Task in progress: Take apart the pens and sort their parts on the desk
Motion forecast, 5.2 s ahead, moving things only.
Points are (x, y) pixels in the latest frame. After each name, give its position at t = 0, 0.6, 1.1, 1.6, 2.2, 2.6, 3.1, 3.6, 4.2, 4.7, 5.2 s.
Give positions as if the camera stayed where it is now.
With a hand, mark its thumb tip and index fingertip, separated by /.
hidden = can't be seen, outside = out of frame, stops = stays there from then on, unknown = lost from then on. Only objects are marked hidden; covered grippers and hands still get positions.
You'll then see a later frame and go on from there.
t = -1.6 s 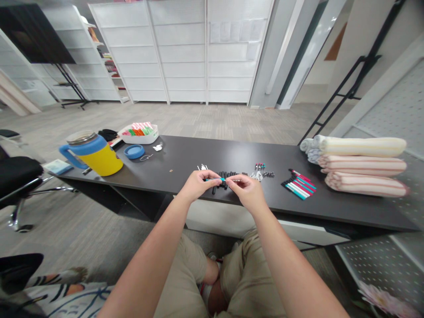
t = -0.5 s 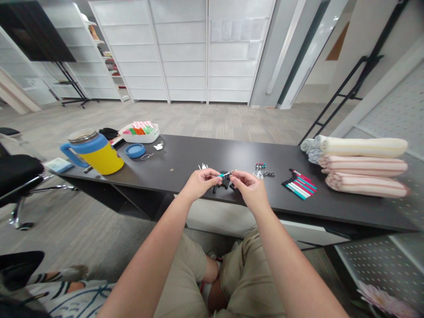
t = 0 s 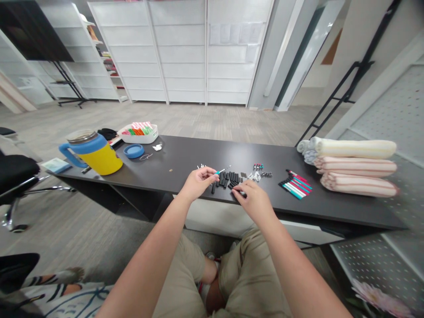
teal pen barrel: (212, 176) (212, 177) (214, 179) (217, 182) (220, 184) stops
black pen grip section: (241, 193) (244, 187) (241, 179) (241, 184) (238, 187) stops
left hand: (219, 176)/(217, 175) (219, 178)/(218, 176) (222, 182)/(220, 179) (225, 185)/(224, 182) (228, 188)/(227, 185) (227, 189)/(227, 186) (228, 189)/(227, 186) (227, 187)/(226, 183) (225, 183)/(225, 183) stops
right hand: (235, 191)/(233, 191) (239, 185)/(239, 186) (247, 182)/(246, 179) (241, 186)/(240, 182) (235, 187)/(233, 191) stops

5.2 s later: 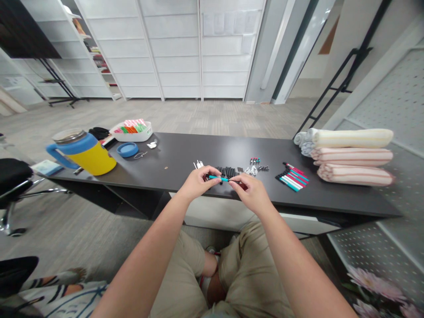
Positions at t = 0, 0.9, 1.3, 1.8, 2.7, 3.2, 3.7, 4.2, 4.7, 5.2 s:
teal pen barrel: (217, 178) (217, 179) (217, 179) (216, 178) (206, 170) (206, 169) (206, 169) (206, 170) (207, 170) (209, 173)
black pen grip section: (234, 181) (233, 180) (233, 180) (232, 179) (221, 163) (221, 163) (221, 163) (221, 163) (221, 165) (225, 173)
small clear pen tip: hidden hidden hidden hidden hidden hidden hidden (228, 181) (238, 178) (240, 173)
left hand: (221, 179)/(220, 176) (220, 180)/(219, 178) (221, 179)/(221, 178) (220, 178)/(219, 176) (210, 168)/(211, 167) (210, 168)/(211, 167) (210, 168)/(211, 168) (210, 168)/(211, 167) (211, 170)/(211, 168) (214, 174)/(212, 172)
right hand: (231, 183)/(230, 184) (230, 183)/(229, 184) (230, 183)/(228, 183) (228, 182)/(229, 180) (222, 186)/(224, 178) (222, 187)/(224, 178) (223, 187)/(225, 179) (226, 186)/(229, 177) (235, 180)/(235, 171) (242, 175)/(241, 172)

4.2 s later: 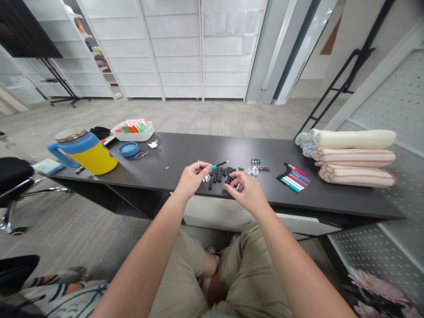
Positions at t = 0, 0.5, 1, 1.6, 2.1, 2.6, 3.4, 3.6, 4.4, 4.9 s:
teal pen barrel: (207, 170) (208, 170) (210, 173) (211, 175) (212, 176) stops
black pen grip section: (222, 163) (222, 165) (226, 173) (227, 174) (228, 176) (228, 180) stops
small clear pen tip: (229, 181) (240, 178) (241, 173) (241, 173) (237, 177) (234, 181) (241, 177) (240, 177) (238, 180) (237, 180)
left hand: (211, 168)/(212, 168) (212, 170)/(212, 168) (215, 174)/(213, 172) (215, 174)/(214, 173) (217, 176)/(215, 175) stops
right hand: (227, 186)/(230, 177) (236, 180)/(236, 171) (243, 175)/(242, 172) (244, 175)/(243, 171) (237, 180)/(235, 175) (235, 183)/(232, 179) (241, 178)/(246, 174) (239, 179)/(244, 176) (237, 181)/(241, 175) (236, 183)/(240, 174)

